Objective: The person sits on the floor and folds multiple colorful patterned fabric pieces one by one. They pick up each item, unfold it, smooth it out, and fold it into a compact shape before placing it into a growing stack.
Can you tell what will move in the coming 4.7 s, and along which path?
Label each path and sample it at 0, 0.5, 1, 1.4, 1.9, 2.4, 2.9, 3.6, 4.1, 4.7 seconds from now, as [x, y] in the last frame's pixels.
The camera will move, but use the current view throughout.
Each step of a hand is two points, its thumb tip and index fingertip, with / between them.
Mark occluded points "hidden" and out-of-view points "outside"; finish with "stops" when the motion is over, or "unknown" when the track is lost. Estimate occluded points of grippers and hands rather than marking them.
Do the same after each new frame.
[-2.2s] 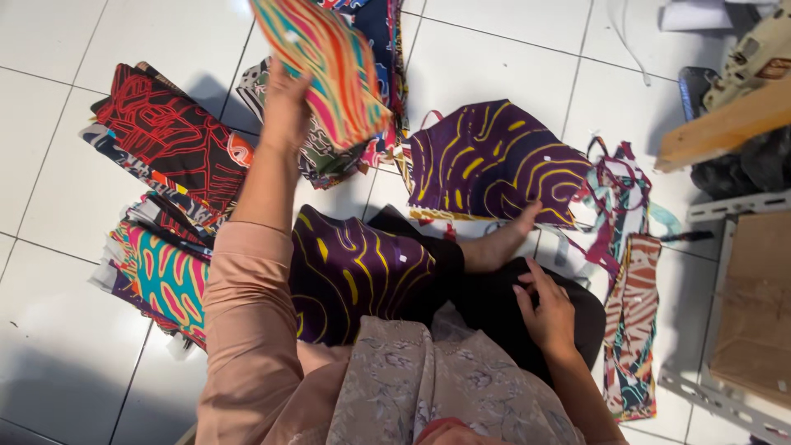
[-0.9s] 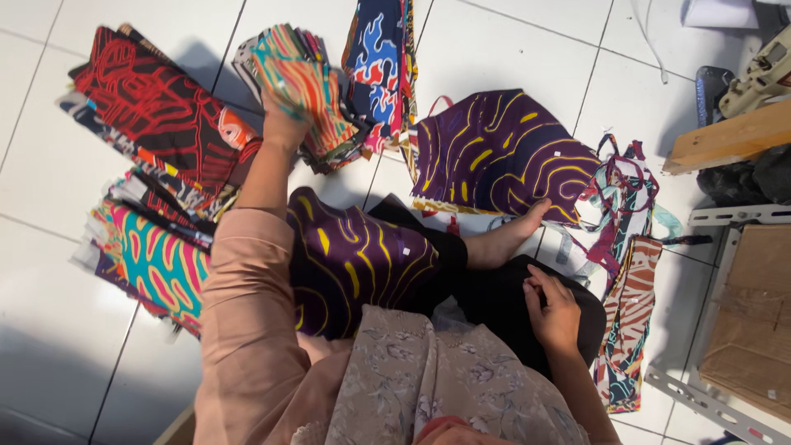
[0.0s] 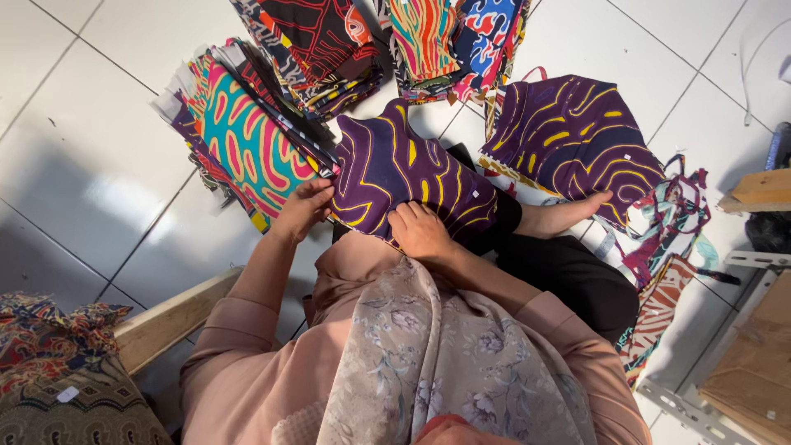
left hand: [330, 190]/[331, 188] [362, 227]/[364, 214] [359, 218]/[362, 212] [363, 220]/[361, 213] [366, 219]/[365, 211] [372, 219]/[373, 211] [332, 196]/[329, 211] [333, 193]/[328, 177] [350, 201]/[334, 164] [352, 205]/[350, 202]
right hand: [391, 232]/[393, 222] [397, 221]/[396, 219] [404, 219]/[404, 216] [393, 229]/[399, 218] [391, 222]/[393, 219] [397, 218]/[397, 215] [410, 228]/[409, 224] [364, 233]/[369, 205] [363, 206]/[364, 197] [371, 194]/[370, 190]

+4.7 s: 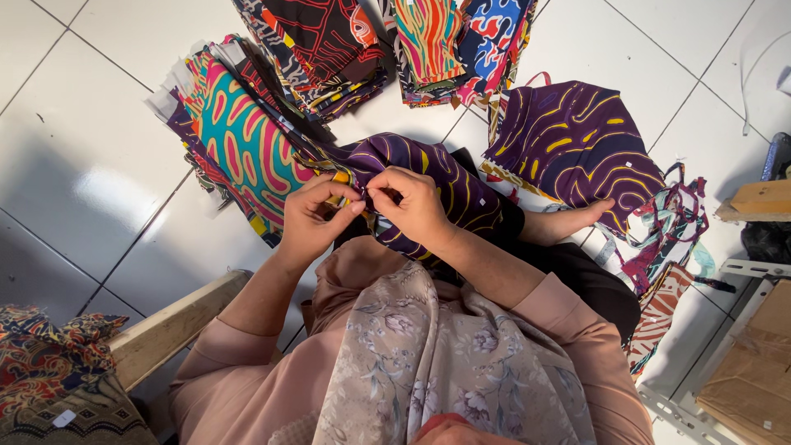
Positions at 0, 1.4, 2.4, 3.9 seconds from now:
purple fabric with yellow lines: [420, 179] [656, 247] [632, 303] [632, 303]
purple fabric with yellow lines: [571, 146] [571, 146] [582, 168] [720, 271]
left hand: [354, 201]/[353, 198] [588, 203]/[598, 188] [501, 156]/[487, 153] [777, 176]/outside
right hand: [374, 191]/[373, 187] [695, 334]/[715, 337] [512, 169]/[514, 166] outside

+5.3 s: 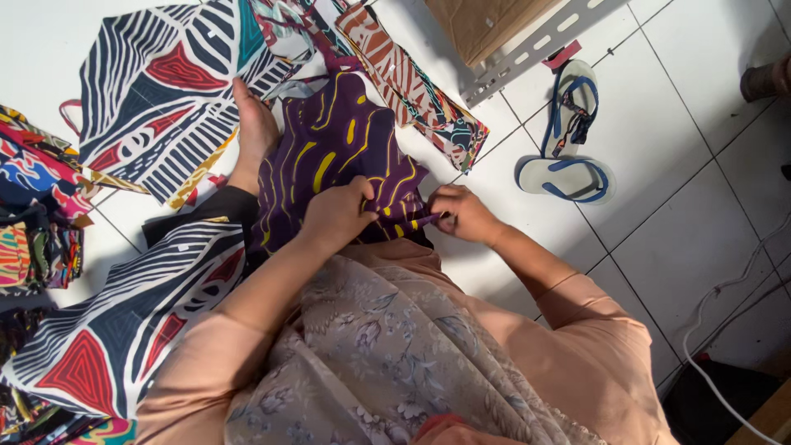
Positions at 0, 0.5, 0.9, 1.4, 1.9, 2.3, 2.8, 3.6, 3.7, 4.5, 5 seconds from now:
purple fabric with yellow lines: [328, 167] [329, 177] [327, 175] [319, 166] [306, 166] [331, 130] [302, 98] [226, 163] [233, 166] [222, 149] [362, 159]
purple fabric with yellow lines: [340, 148] [338, 169] [334, 167] [324, 156] [310, 159] [331, 128] [288, 99] [217, 164] [225, 165] [213, 147] [363, 155]
left hand: [374, 216]/[365, 193] [404, 192]/[394, 189] [410, 191]/[403, 180] [378, 159]/[379, 150] [376, 163]/[374, 152] [321, 199]/[310, 186] [130, 228]/[104, 214] outside outside [157, 166]/[103, 121] [353, 224]/[340, 193]
right hand: [437, 221]/[434, 213] [427, 226]/[420, 224] [430, 203]/[428, 198] [405, 187]/[402, 177] [388, 156]/[387, 144] [396, 53]/[400, 47] outside outside outside [195, 65]/[146, 14] [433, 96]/[416, 77]

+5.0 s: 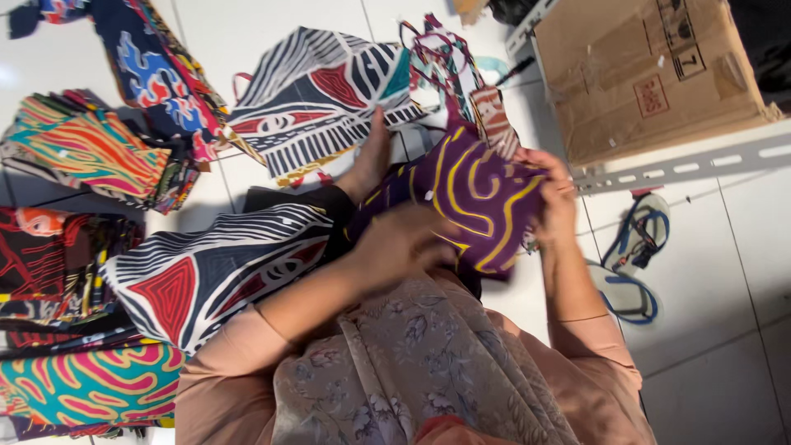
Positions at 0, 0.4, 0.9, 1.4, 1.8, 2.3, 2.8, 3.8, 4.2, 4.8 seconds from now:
purple fabric with yellow lines: [463, 204] [444, 215] [437, 186] [371, 188] [59, 142] [105, 198] [99, 204] [86, 189] stops
purple fabric with yellow lines: [467, 201] [448, 212] [437, 183] [370, 186] [59, 142] [105, 198] [99, 204] [86, 189] stops
navy, white and red patterned fabric: [210, 274] [210, 274] [210, 274] [210, 274] [210, 274] [210, 274] [210, 274] [210, 274] [137, 341] [109, 420]
left hand: [441, 255]/[440, 225] [409, 191]/[395, 171] [379, 182]/[388, 171] [356, 193]/[362, 178] [79, 170]/[50, 149] [76, 215]/[68, 214] [79, 223]/[39, 237] [98, 340]/[111, 351] [146, 374]/[153, 367] [156, 408]/[154, 386]
right hand: [544, 176]/[531, 156] [503, 219]/[514, 189] [497, 230]/[500, 216] [382, 264]/[376, 246] [373, 214]/[363, 188] [378, 215]/[369, 195] [378, 213]/[368, 196] [315, 245]/[305, 228] [219, 363]/[209, 358] [151, 427]/[140, 422]

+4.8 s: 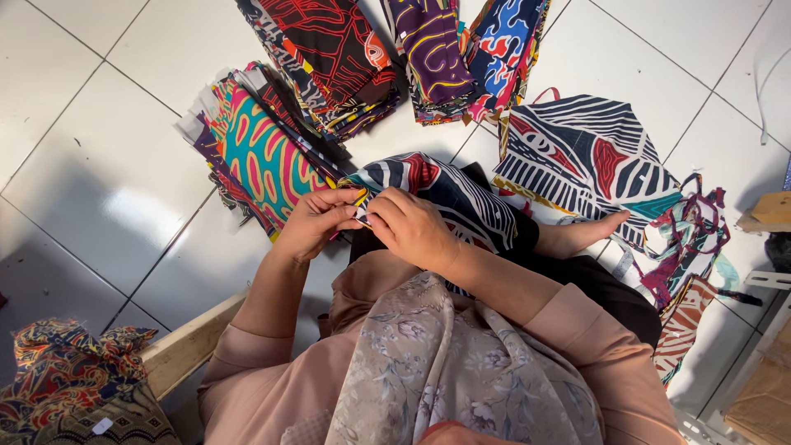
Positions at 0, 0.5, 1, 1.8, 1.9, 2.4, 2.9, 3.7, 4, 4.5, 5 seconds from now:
navy, white and red patterned fabric: [439, 204] [427, 199] [430, 200] [430, 196] [431, 196] [433, 194] [508, 205] [613, 305] [601, 287] stops
left hand: [350, 206]/[361, 193] [357, 211]/[357, 196] [356, 213]/[358, 203] [358, 204]/[358, 198] [364, 210]/[360, 200] [332, 203]/[329, 200] [513, 163]/[518, 136] [527, 281]/[532, 280] [529, 197]/[522, 191] [501, 162]/[486, 159] [489, 173]/[486, 178]
right hand: [369, 219]/[372, 210] [367, 219]/[368, 209] [374, 208]/[374, 207] [380, 203]/[371, 203] [380, 203]/[373, 202] [446, 169]/[442, 167] [488, 178]/[508, 161] [652, 343]/[659, 329] [520, 184]/[525, 181] [513, 175]/[511, 175] [519, 171]/[518, 168]

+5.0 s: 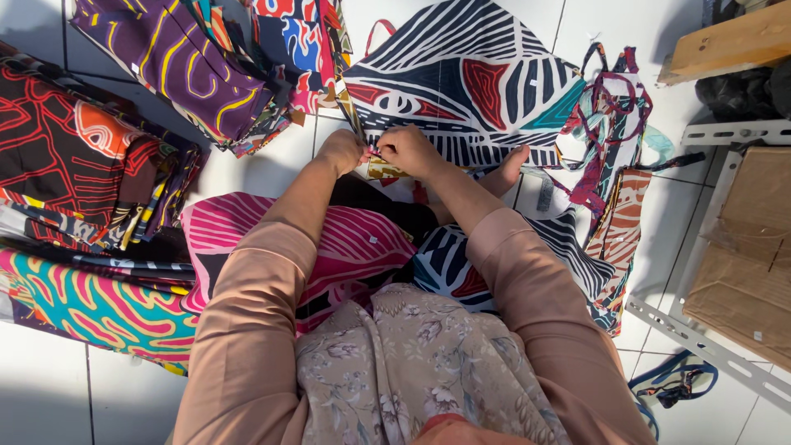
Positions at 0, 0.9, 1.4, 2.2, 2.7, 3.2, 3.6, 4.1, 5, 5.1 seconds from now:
navy, white and red patterned fabric: [494, 266] [494, 266] [494, 266] [502, 247] [518, 259] [534, 265] [544, 269] [616, 291] [619, 328] [605, 314]
navy, white and red patterned fabric: [460, 87] [577, 192] [597, 171] [506, 230] [521, 236] [533, 243] [534, 233] [569, 196] [536, 163] [534, 173]
left hand: [366, 150]/[367, 156] [603, 200]/[649, 171] unknown
right hand: [382, 149]/[379, 146] [635, 204]/[674, 190] outside [440, 273]/[444, 257] [465, 251]/[466, 243] [474, 268]/[475, 260] [552, 279]/[555, 275] outside outside outside

